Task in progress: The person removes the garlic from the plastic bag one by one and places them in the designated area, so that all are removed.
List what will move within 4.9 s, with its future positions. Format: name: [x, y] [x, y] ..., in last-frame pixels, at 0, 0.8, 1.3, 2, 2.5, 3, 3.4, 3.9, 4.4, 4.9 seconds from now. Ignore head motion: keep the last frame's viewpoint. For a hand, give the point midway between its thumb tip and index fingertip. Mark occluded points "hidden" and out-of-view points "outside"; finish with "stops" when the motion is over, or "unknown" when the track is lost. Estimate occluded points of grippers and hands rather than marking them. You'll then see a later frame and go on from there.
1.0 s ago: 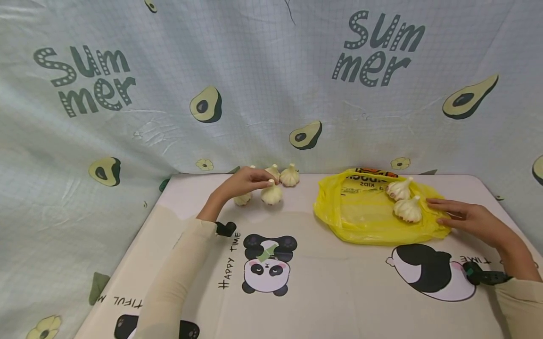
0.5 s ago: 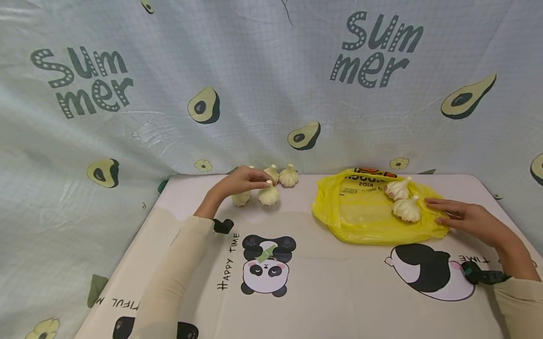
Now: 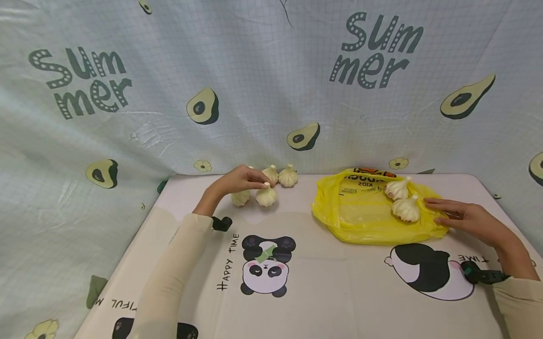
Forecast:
left hand: [265, 187] [265, 191] [264, 189] [265, 188] [265, 185] [269, 188] [264, 186] [268, 184] [286, 187] [317, 195]

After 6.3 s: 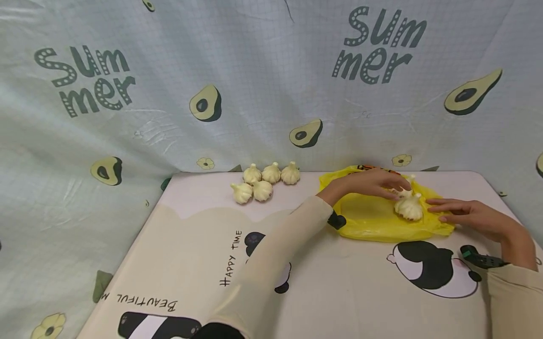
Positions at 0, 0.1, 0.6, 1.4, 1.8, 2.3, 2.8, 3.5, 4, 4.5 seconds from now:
white garlic bulb: [409, 207] [409, 207] [408, 210] [403, 214] [401, 214] [398, 213] [393, 209] [380, 207] [367, 207] [352, 209]
left hand: [401, 196] [407, 194] [411, 199] [411, 211] [406, 209] [402, 208] [397, 204] [383, 202] [369, 203] [354, 205]

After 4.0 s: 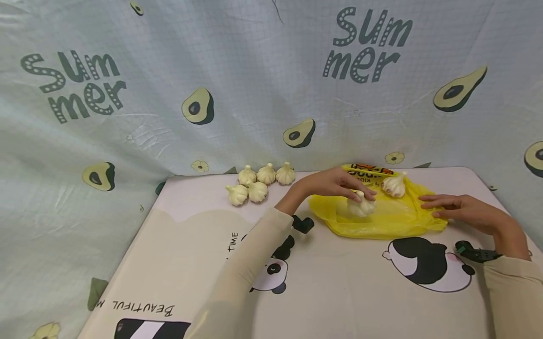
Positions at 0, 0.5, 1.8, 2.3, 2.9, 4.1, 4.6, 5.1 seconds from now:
white garlic bulb: [361, 205] [346, 208] [298, 207] [294, 205] [288, 201] [285, 197] stops
left hand: [363, 201] [348, 204] [301, 200] [296, 198] [290, 193] [287, 190] stops

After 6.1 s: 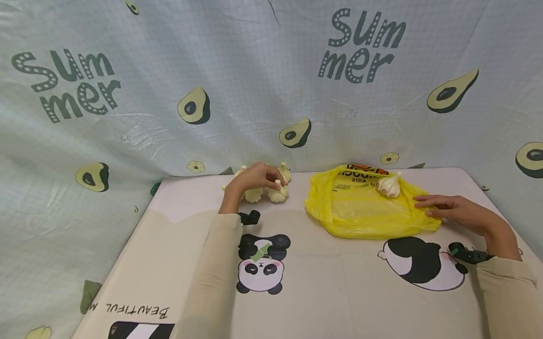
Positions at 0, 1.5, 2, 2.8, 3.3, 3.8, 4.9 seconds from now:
white garlic bulb with purple streaks: [389, 186] [389, 186] [389, 186] [391, 191] [389, 193] [389, 197] [350, 199]
left hand: [279, 188] [337, 183] [367, 172] [402, 180] [394, 184] [393, 189] [353, 189]

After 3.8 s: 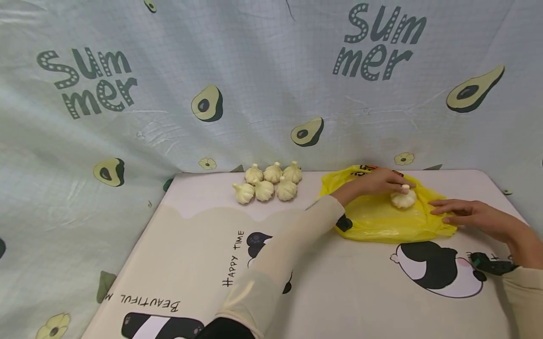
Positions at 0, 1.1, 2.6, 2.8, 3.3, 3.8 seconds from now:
white garlic bulb with purple streaks: [403, 198] [362, 199] [331, 208] [326, 208] [316, 208] [308, 209]
left hand: [408, 190] [367, 189] [334, 199] [329, 199] [318, 199] [309, 200]

